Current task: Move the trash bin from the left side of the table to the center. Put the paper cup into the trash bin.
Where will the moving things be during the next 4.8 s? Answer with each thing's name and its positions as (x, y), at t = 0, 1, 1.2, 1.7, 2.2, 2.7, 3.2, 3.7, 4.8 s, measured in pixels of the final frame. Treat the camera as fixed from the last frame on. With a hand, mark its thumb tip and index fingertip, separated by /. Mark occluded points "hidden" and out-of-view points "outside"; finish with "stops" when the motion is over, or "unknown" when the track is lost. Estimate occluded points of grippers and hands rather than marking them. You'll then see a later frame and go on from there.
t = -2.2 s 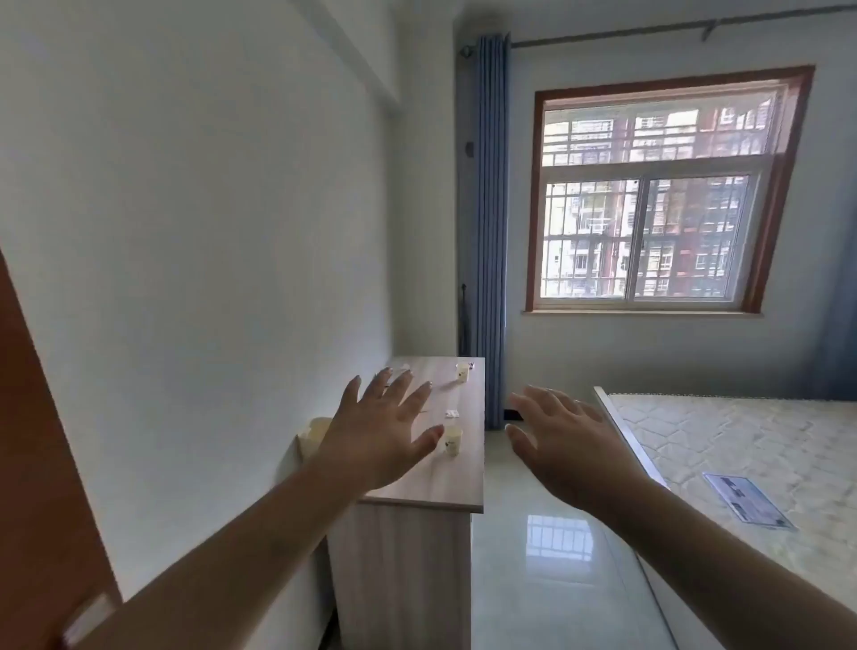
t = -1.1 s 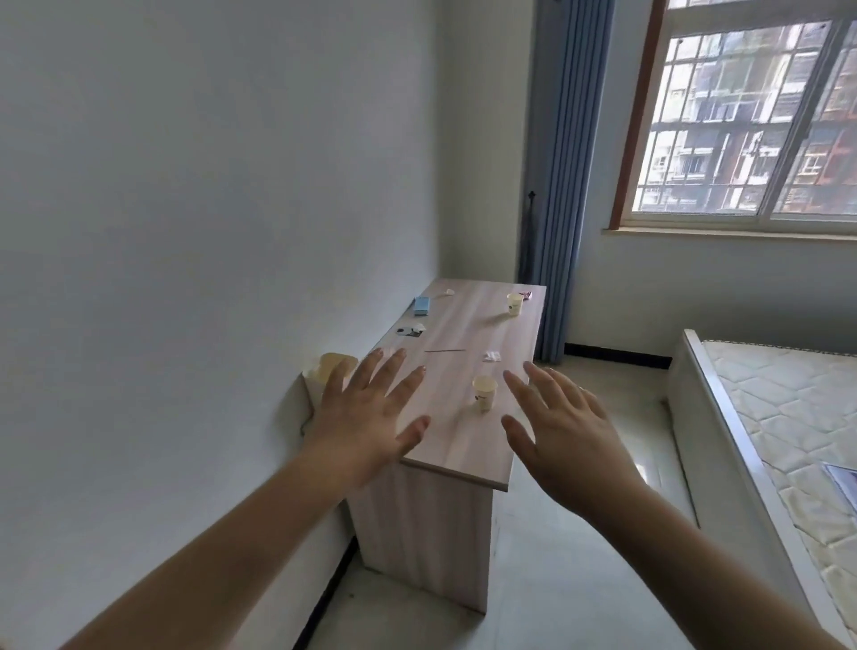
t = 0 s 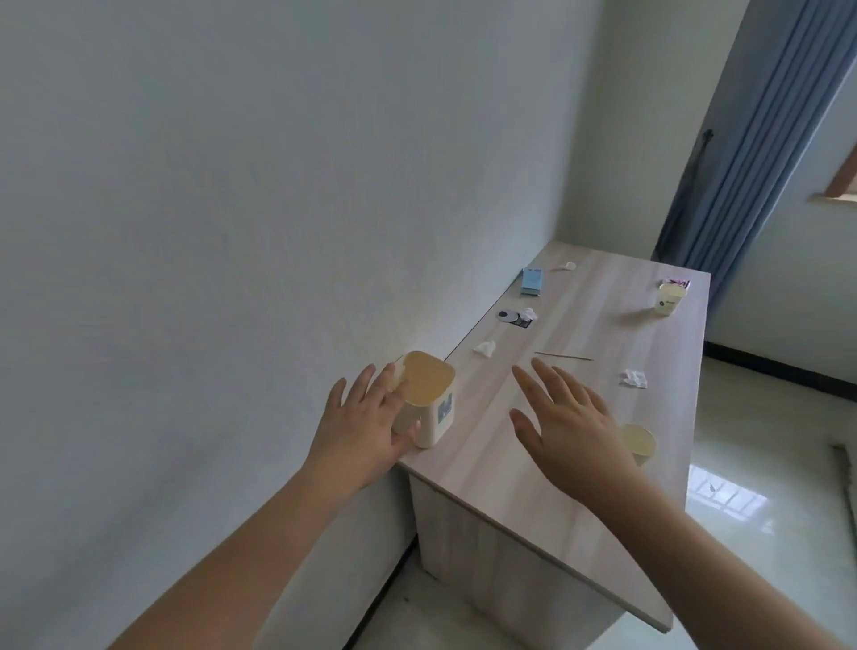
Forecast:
small cream trash bin: (424, 397) (424, 397) (424, 397) (427, 392) (481, 402) (538, 403) (550, 408) (542, 415) (563, 431)
paper cup: (636, 444) (636, 444) (636, 444) (636, 444) (636, 444) (636, 444) (636, 444) (627, 427) (555, 451)
left hand: (415, 417)/(406, 371) (403, 396)/(390, 381) (397, 401)/(382, 389) (391, 388)/(379, 382) (452, 376)/(448, 379) (512, 374)/(506, 395) (534, 387)/(520, 400) (527, 398)/(513, 411) (551, 402)/(535, 419)
right hand: (512, 406)/(517, 360) (440, 377)/(455, 343) (440, 378)/(465, 366) (455, 390)/(450, 386) (514, 398)/(507, 391) (606, 393)/(601, 409) (609, 433)/(636, 408) (619, 430)/(628, 406) (559, 441)/(567, 425)

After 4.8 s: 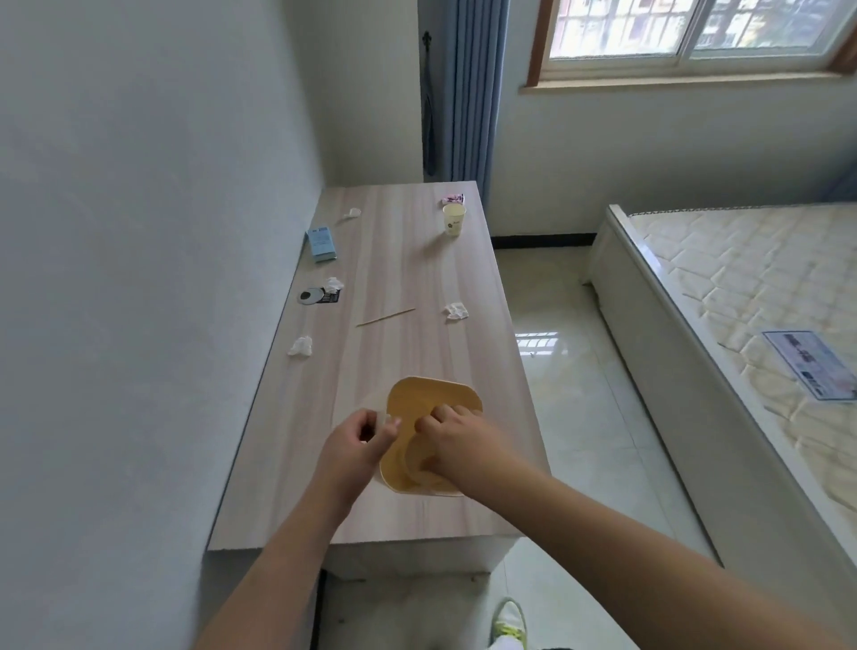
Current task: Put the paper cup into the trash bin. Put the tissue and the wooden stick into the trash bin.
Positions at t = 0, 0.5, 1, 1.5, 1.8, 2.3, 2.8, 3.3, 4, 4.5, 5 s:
small cream trash bin: (422, 432) (532, 432) (713, 424) (713, 399) (692, 345) (684, 283) (639, 258) (526, 277) (437, 313) (424, 313) (426, 294)
paper cup: (423, 458) (526, 455) (714, 453) (718, 422) (700, 362) (692, 299) (655, 274) (542, 285) (455, 310) (437, 310) (437, 294)
crumpled white tissue: (455, 312) (455, 312) (455, 312) (455, 312) (455, 312) (455, 312) (455, 312) (455, 314) (455, 316) (442, 327) (407, 281)
left hand: (398, 417)/(389, 438) (504, 409)/(487, 425) (699, 397)/(651, 413) (701, 376)/(658, 398) (679, 326)/(646, 346) (676, 265)/(646, 290) (630, 248)/(613, 270) (514, 276)/(508, 298) (431, 329)/(436, 328) (421, 322)/(431, 336) (423, 296)/(431, 324)
right hand: (424, 452)/(424, 426) (602, 434)/(601, 403) (824, 455)/(825, 410) (806, 410)/(797, 374) (770, 351)/(761, 323) (744, 283)/(737, 259) (689, 246)/(674, 227) (562, 252)/(539, 234) (468, 298)/(450, 296) (449, 304)/(444, 311) (421, 258)/(417, 252)

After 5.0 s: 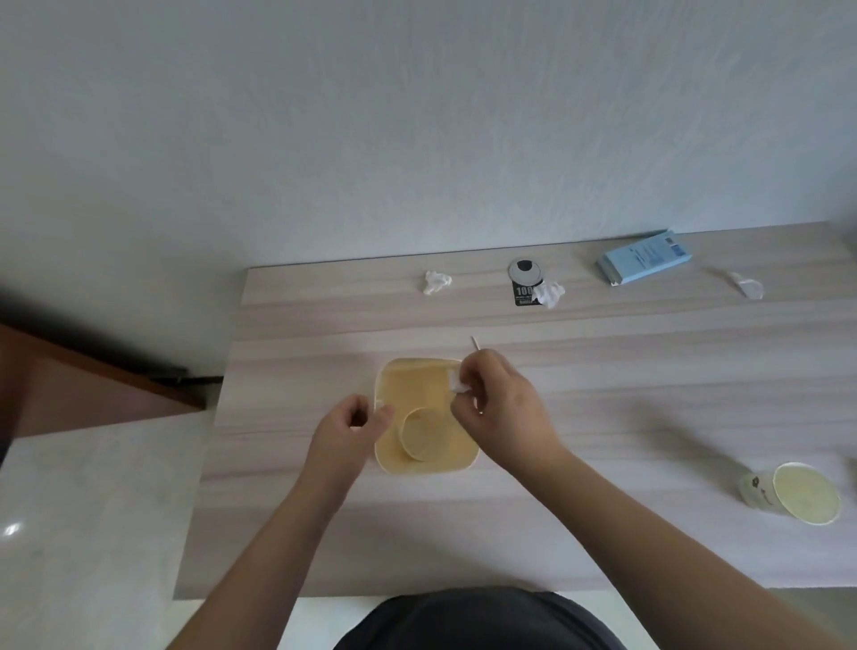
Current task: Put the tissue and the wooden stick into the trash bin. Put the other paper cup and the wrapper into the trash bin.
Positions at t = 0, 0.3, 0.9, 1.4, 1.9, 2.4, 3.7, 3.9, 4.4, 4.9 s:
small cream trash bin: (424, 415) (425, 409) (416, 392) (393, 417) (399, 412) (365, 414) (382, 338) (388, 340) (437, 334) (474, 336)
paper cup: (426, 434) (431, 430) (417, 414) (391, 437) (398, 436) (362, 441) (394, 358) (399, 359) (449, 354) (476, 354)
thin wooden stick: (475, 344) (475, 344) (475, 344) (502, 379) (453, 383) hidden hidden hidden hidden hidden
crumpled white tissue: (437, 281) (437, 281) (437, 281) (437, 281) (437, 281) (437, 281) (437, 281) (432, 287) (521, 283) (535, 299)
left hand: (389, 406)/(373, 426) (393, 400)/(377, 421) (376, 389)/(366, 408) (355, 414)/(345, 436) (361, 403)/(348, 428) (326, 405)/(322, 426) (345, 343)/(343, 354) (349, 342)/(351, 350) (406, 327)/(403, 342) (441, 333)/(431, 349)
right hand: (467, 397)/(465, 385) (456, 385)/(442, 369) (504, 381)/(505, 373) (497, 395)/(502, 389) (429, 411)/(427, 407) (358, 441)/(356, 439) (439, 300)/(428, 275) (443, 301)/(428, 285) (514, 282)/(514, 282) (540, 304)/(539, 297)

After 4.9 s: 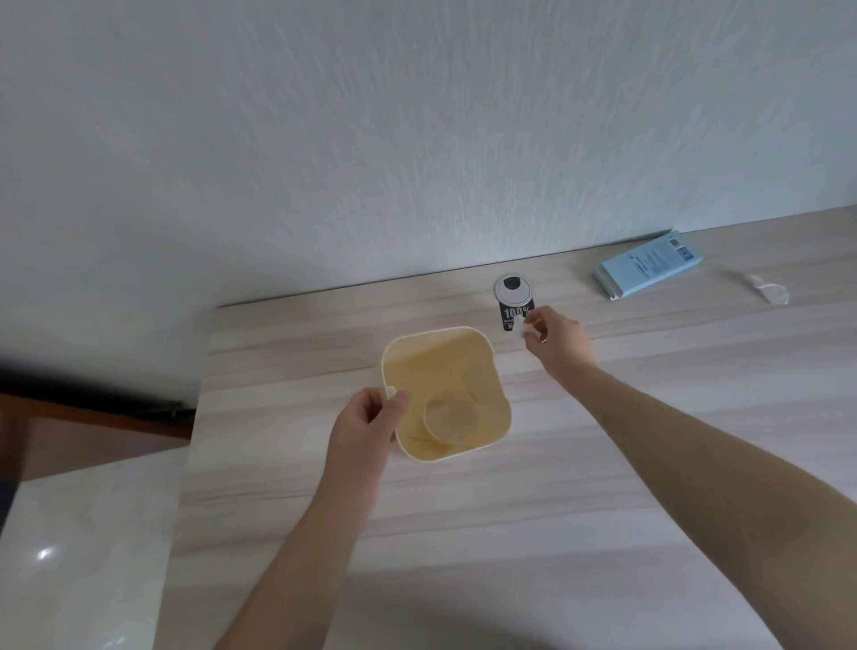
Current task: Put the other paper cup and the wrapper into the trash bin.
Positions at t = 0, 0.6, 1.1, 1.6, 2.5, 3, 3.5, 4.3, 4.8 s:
small cream trash bin: (446, 393) (471, 455) (381, 565) (537, 608) outside (749, 553) (748, 508) outside outside
paper cup: (450, 415) (472, 481) (373, 605) (519, 640) outside (758, 592) (755, 538) outside outside
paper cup: (837, 549) (837, 549) (837, 549) (837, 549) (837, 549) (837, 549) outside outside outside
crumpled white tissue: (524, 326) (466, 428) hidden hidden hidden hidden hidden hidden hidden
crumpled white tissue: (532, 330) (477, 430) hidden hidden hidden hidden hidden hidden hidden
left hand: (407, 394)/(398, 412) (428, 445)/(415, 464) (340, 536)/(328, 552) (484, 584)/(468, 554) outside/(749, 642) (706, 527)/(684, 535) (711, 485)/(668, 496) outside outside
right hand: (530, 332)/(528, 323) (493, 445)/(473, 437) (420, 544)/(395, 508) outside outside outside outside outside outside

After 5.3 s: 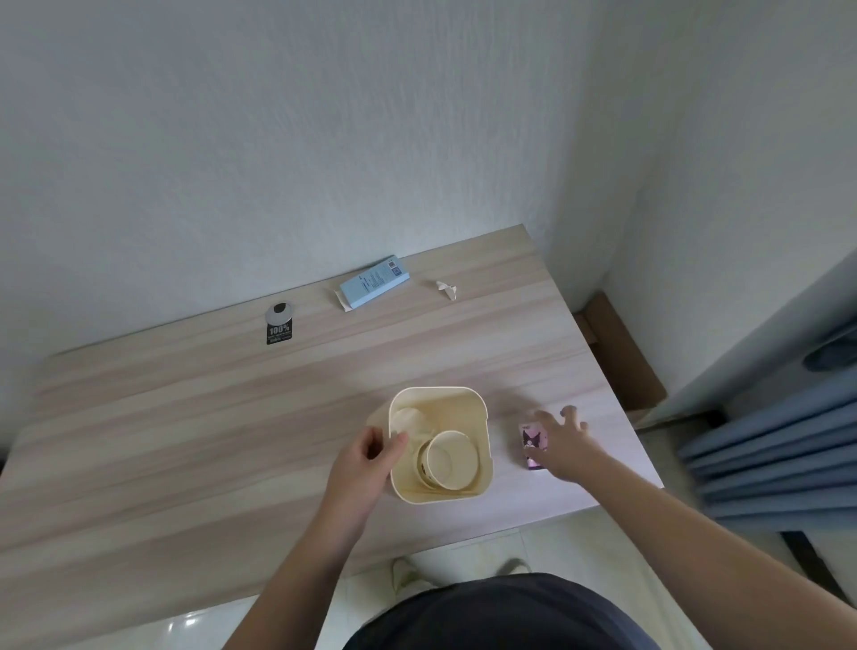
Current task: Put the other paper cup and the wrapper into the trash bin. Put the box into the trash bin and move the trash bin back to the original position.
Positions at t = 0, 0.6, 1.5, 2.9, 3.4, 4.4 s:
small cream trash bin: (441, 444) (397, 432) (353, 443) (362, 338) (366, 347) (374, 342)
paper cup: (423, 466) (384, 457) (339, 467) (357, 359) (362, 367) hidden
paper cup: (451, 460) (409, 447) (362, 461) (375, 344) (379, 351) hidden
pink wrapper: (534, 444) (535, 430) (335, 415) (344, 335) (347, 343) (358, 345)
small white tissue scrap: (446, 290) (446, 290) (446, 290) (446, 290) (444, 288) (368, 361)
left hand: (403, 434)/(390, 459) (358, 428)/(357, 445) (323, 439)/(315, 453) (333, 339)/(336, 357) (335, 347)/(339, 369) (347, 350)/(343, 369)
right hand: (526, 449)/(538, 414) (528, 438)/(534, 420) (336, 420)/(332, 410) (451, 309)/(445, 292) (465, 307)/(434, 287) (366, 360)/(363, 359)

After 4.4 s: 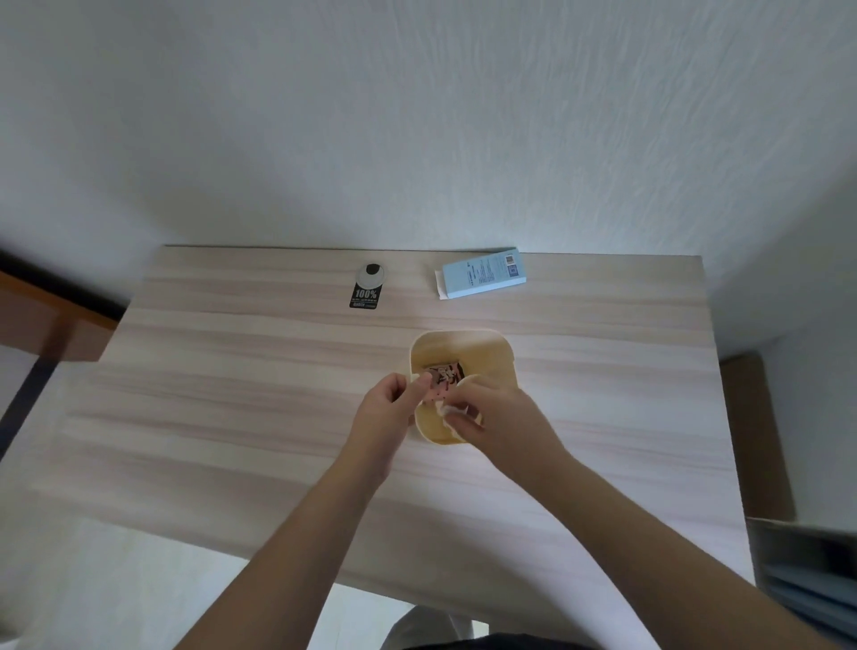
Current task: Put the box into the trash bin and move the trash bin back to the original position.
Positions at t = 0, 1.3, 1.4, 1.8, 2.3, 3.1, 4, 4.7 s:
small cream trash bin: (463, 381) (366, 343) (362, 343) (354, 337) (376, 349) (433, 378) (409, 397) (429, 480)
paper cup: hidden (352, 359) (349, 361) (340, 355) (360, 368) (410, 398) (388, 420) (399, 500)
paper cup: hidden (376, 350) (373, 352) (363, 348) (384, 360) (438, 394) (418, 421) (434, 513)
pink wrapper: (443, 377) (348, 328) (347, 330) (336, 327) (353, 338) (399, 355) hidden hidden
light blue box: (481, 273) (481, 273) (475, 274) (495, 285) (513, 303) (459, 340) (443, 378) (468, 452)
left hand: (428, 380)/(418, 400) (329, 335)/(333, 358) (323, 335)/(331, 359) (316, 330)/(322, 354) (349, 348)/(339, 362) (404, 370)/(387, 383) (370, 382)/(363, 401) (377, 449)/(364, 469)
right hand: (448, 412)/(445, 407) (458, 300)/(460, 261) (461, 296)/(466, 260) (459, 309)/(457, 263) (479, 287)/(523, 249) (447, 330)/(488, 293) (491, 379)/(506, 351) (495, 480)/(454, 461)

